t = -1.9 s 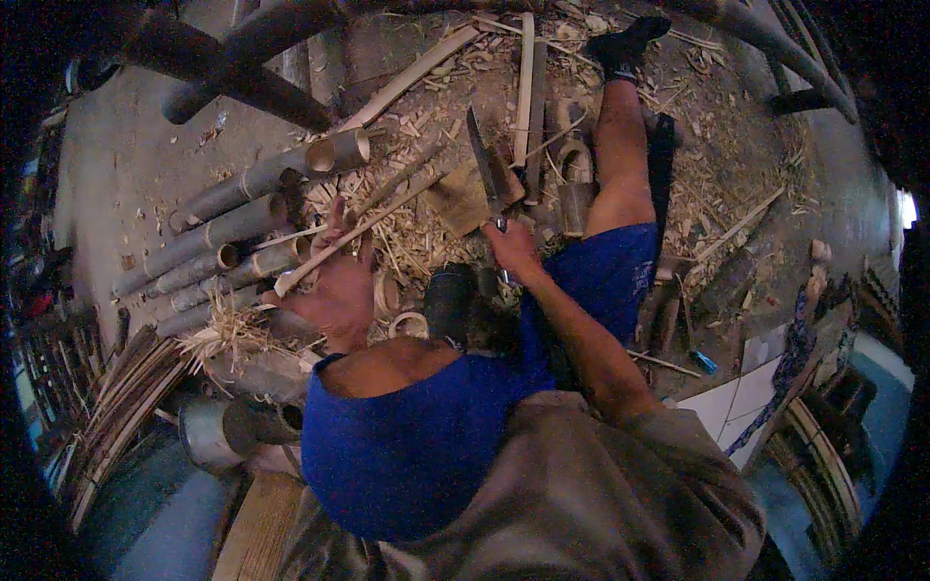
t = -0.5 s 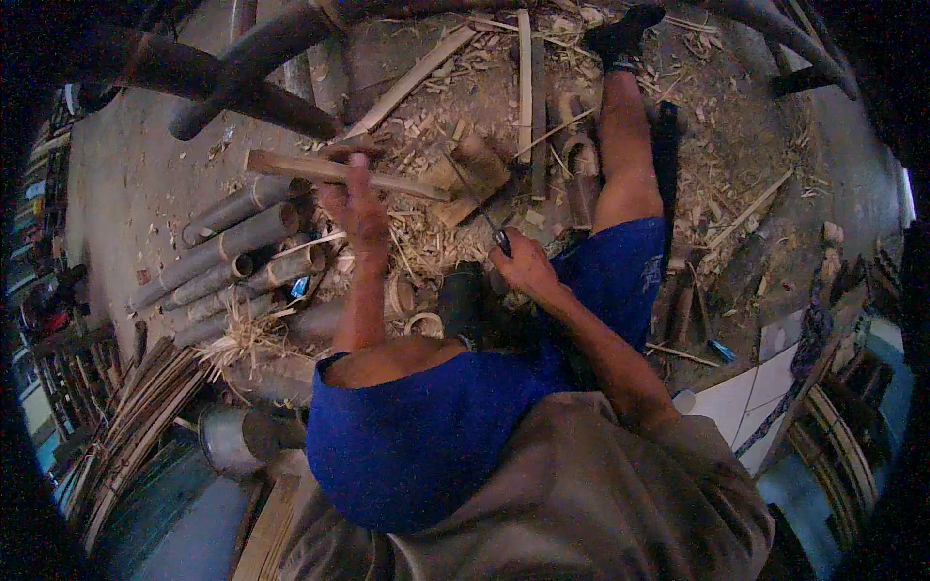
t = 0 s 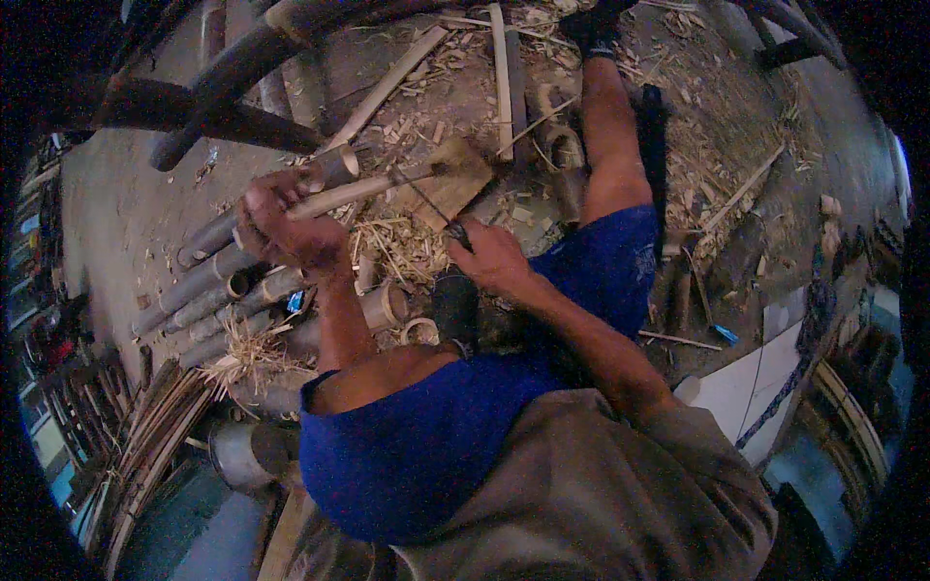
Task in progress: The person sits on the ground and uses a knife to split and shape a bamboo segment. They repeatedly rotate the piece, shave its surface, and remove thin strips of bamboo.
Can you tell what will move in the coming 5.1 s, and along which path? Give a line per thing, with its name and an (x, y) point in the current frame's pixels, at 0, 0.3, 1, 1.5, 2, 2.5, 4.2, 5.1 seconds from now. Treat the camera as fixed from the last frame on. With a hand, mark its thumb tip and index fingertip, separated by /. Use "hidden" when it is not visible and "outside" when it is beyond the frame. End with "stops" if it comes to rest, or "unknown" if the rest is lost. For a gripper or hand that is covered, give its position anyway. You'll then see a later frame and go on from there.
long dark-bladed knife: (427, 202) (385, 208) (405, 189) (415, 169) (412, 160) (407, 161) (457, 180) (396, 207)
split bamboo strip: (337, 198) (337, 206) (333, 200) (342, 192) (348, 170) (343, 178) (345, 188) (343, 202)
left hand: (250, 193)/(286, 192) (262, 219)/(265, 197) (266, 201)/(248, 200) (251, 195)/(244, 191) (238, 170)/(277, 168) (239, 177)/(267, 175) (228, 203)/(266, 205) (243, 210)/(273, 229)
right hand: (452, 246)/(463, 229) (413, 259)/(423, 235) (421, 233)/(436, 218) (445, 215)/(458, 200) (440, 212)/(458, 201) (441, 214)/(457, 200) (473, 216)/(489, 206) (435, 250)/(448, 227)

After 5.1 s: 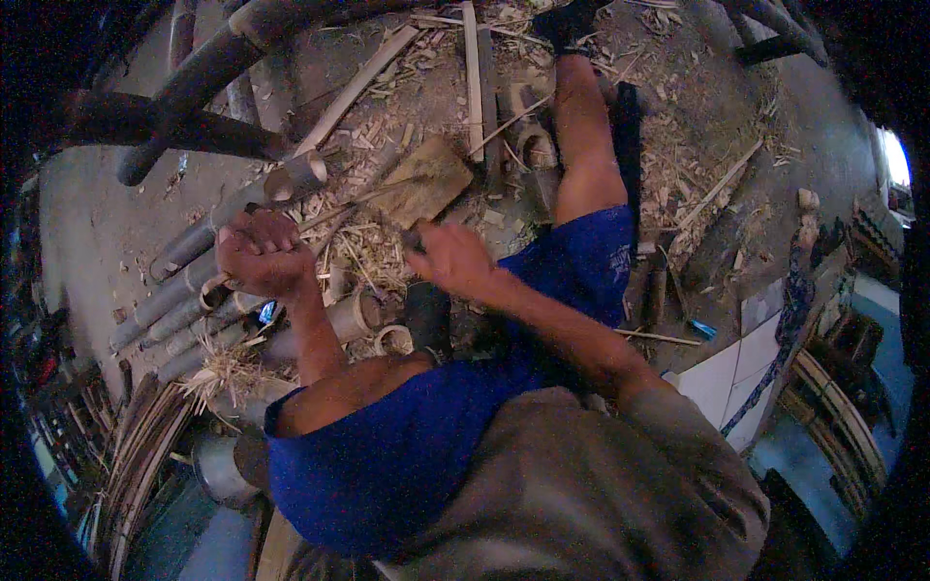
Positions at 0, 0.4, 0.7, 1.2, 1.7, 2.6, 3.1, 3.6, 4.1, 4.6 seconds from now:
long dark-bladed knife: (375, 216) (341, 213) (417, 190) (432, 182) (369, 167) (368, 200) (406, 186) (392, 170) (429, 178) (437, 185)
split bamboo strip: (323, 218) (323, 210) (318, 210) (311, 194) (320, 196) (327, 206) (321, 205) (307, 202) (314, 202) (272, 245)
left hand: (222, 228)/(253, 246) (222, 228)/(254, 231) (217, 228)/(243, 230) (176, 218)/(221, 207) (224, 192)/(244, 202) (234, 212)/(260, 237) (226, 212)/(253, 229) (213, 211)/(235, 208) (213, 212)/(238, 214) (269, 236)/(283, 242)
right hand: (414, 260)/(427, 237) (401, 265)/(413, 237) (439, 225)/(455, 207) (452, 227)/(468, 209) (410, 225)/(424, 203) (405, 246)/(421, 223) (428, 223)/(446, 208) (426, 216)/(436, 190) (444, 218)/(461, 202) (484, 181)/(500, 174)

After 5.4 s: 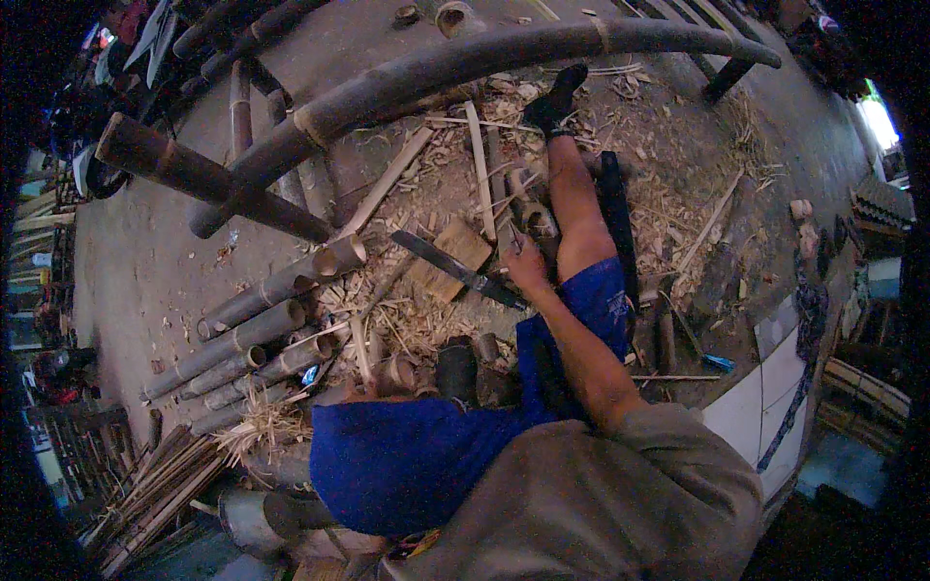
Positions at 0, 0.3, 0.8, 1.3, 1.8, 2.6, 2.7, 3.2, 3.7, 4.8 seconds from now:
long dark-bladed knife: (458, 270) (458, 270) (458, 270) (458, 270) (450, 265) (421, 276) (418, 276) (328, 271) (361, 280) (369, 290)
split bamboo strip: (360, 352) (354, 350) (351, 311) (357, 323) stops
split bamboo strip: (500, 196) (511, 215) (505, 264) (360, 316) (332, 289) (354, 270) (355, 266) (365, 269) (356, 271) (353, 278)
left hand: (364, 380)/(358, 383) (361, 376)/(355, 377) (352, 339)/(341, 335) (250, 268)/(275, 254) (245, 292)/(260, 286) (275, 253)/(293, 265) (279, 251)/(294, 258) (284, 271)/(283, 261) (301, 264)/(283, 261) (272, 279)/(261, 272)
right hand: (503, 250)/(514, 237) (513, 249)/(509, 250) (522, 305)/(510, 313) (468, 344)/(473, 343) (487, 303)/(493, 278) (451, 321)/(460, 314) (444, 318)/(455, 309) (393, 329)/(403, 310) (403, 335)/(406, 313) (413, 325)/(422, 307)

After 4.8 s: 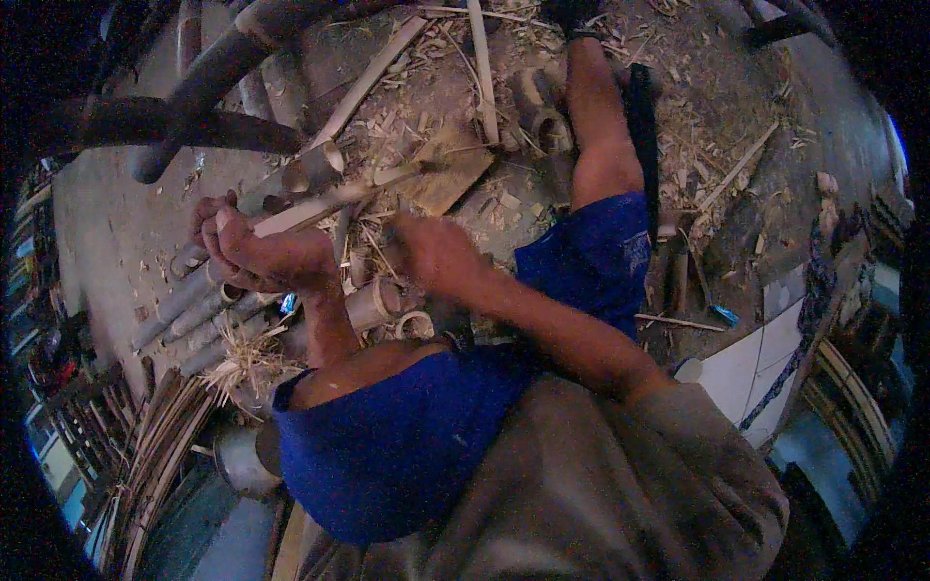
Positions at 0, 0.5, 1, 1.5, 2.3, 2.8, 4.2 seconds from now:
long dark-bladed knife: (352, 206) (381, 215) (410, 191) (390, 207) (375, 185) (351, 205) (296, 204)
split bamboo strip: (320, 208) (314, 242) (314, 232) (307, 232) (312, 226) (314, 221) (318, 205)
left hand: (218, 222)/(207, 214) (246, 252)/(225, 252) (236, 230)/(214, 252) (220, 262)/(247, 253) (220, 258)/(253, 258) (249, 212)/(258, 221) (212, 224)/(240, 224)
right hand: (402, 249)/(414, 226) (410, 255)/(419, 233) (421, 232)/(436, 218) (420, 245)/(439, 233) (405, 236)/(419, 215) (386, 245)/(398, 215) (367, 265)/(375, 233)

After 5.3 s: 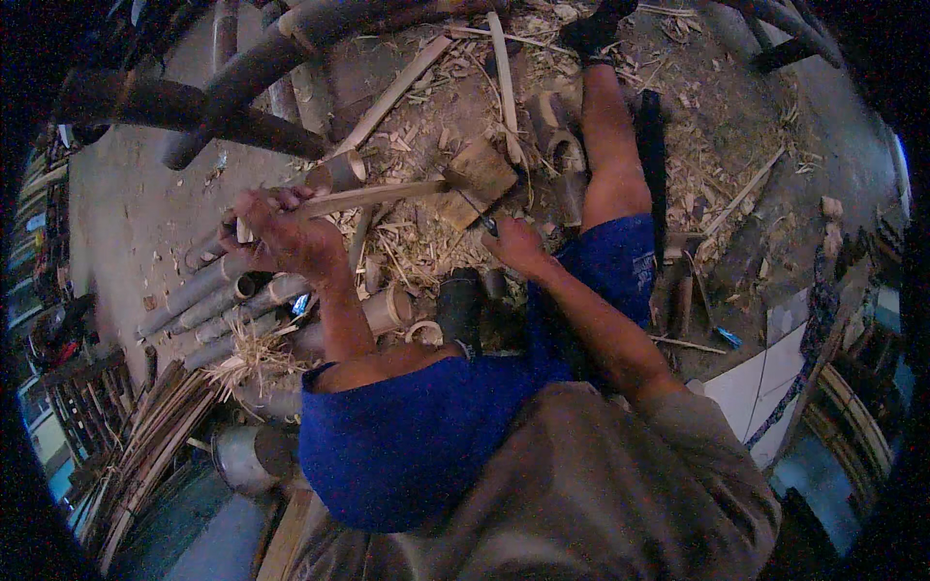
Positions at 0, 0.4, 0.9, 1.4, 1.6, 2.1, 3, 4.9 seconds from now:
long dark-bladed knife: (468, 200) (443, 190) (323, 191) (343, 214) (434, 200) (437, 201) (455, 207) (358, 220)
split bamboo strip: (349, 199) (348, 200) (361, 216) (359, 220) (357, 223) (350, 218) (354, 193) (345, 218)
left hand: (243, 202)/(253, 211) (251, 186)/(270, 210) (285, 199)/(295, 213) (280, 207)/(294, 218) (292, 209)/(292, 216) (241, 218)/(255, 216) (234, 203)/(258, 177) (252, 230)/(241, 227)
right hand: (486, 241)/(504, 229) (463, 242)/(480, 231) (405, 269)/(414, 244) (410, 281)/(417, 249) (451, 245)/(465, 225) (458, 250)/(474, 240) (470, 249)/(484, 238) (429, 249)/(441, 231)

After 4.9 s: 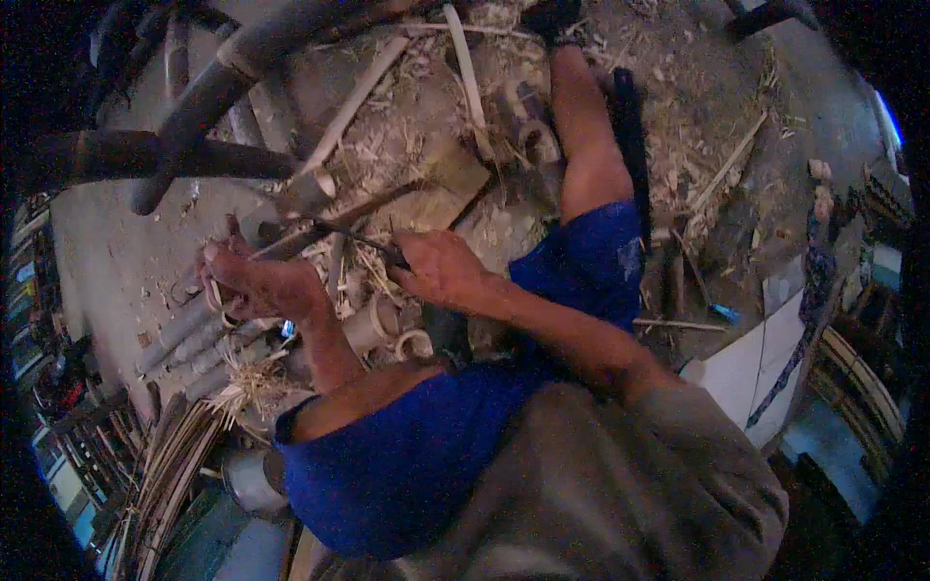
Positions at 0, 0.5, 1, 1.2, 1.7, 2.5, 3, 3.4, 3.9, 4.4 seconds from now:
long dark-bladed knife: (337, 229) (360, 227) (351, 213) (434, 188) (370, 216) (438, 185) (425, 176) (428, 171) (432, 178) (391, 170)
split bamboo strip: (323, 231) (324, 231) (326, 229) (328, 225) (328, 217) (326, 212) (320, 216) (319, 216) (318, 227) (334, 231)
left hand: (232, 254)/(222, 252) (229, 253)/(226, 237) (241, 254)/(235, 244) (232, 248)/(240, 234) (221, 232)/(249, 236) (212, 223)/(242, 223) (210, 238)/(228, 231) (207, 236)/(226, 234) (207, 264)/(226, 255) (246, 280)/(260, 271)
right hand: (411, 251)/(421, 231) (394, 270)/(408, 242) (425, 251)/(433, 230) (453, 229)/(463, 213) (395, 262)/(411, 242) (459, 220)/(478, 211) (453, 217)/(463, 201) (454, 215)/(467, 202) (456, 217)/(472, 205) (435, 223)/(447, 195)

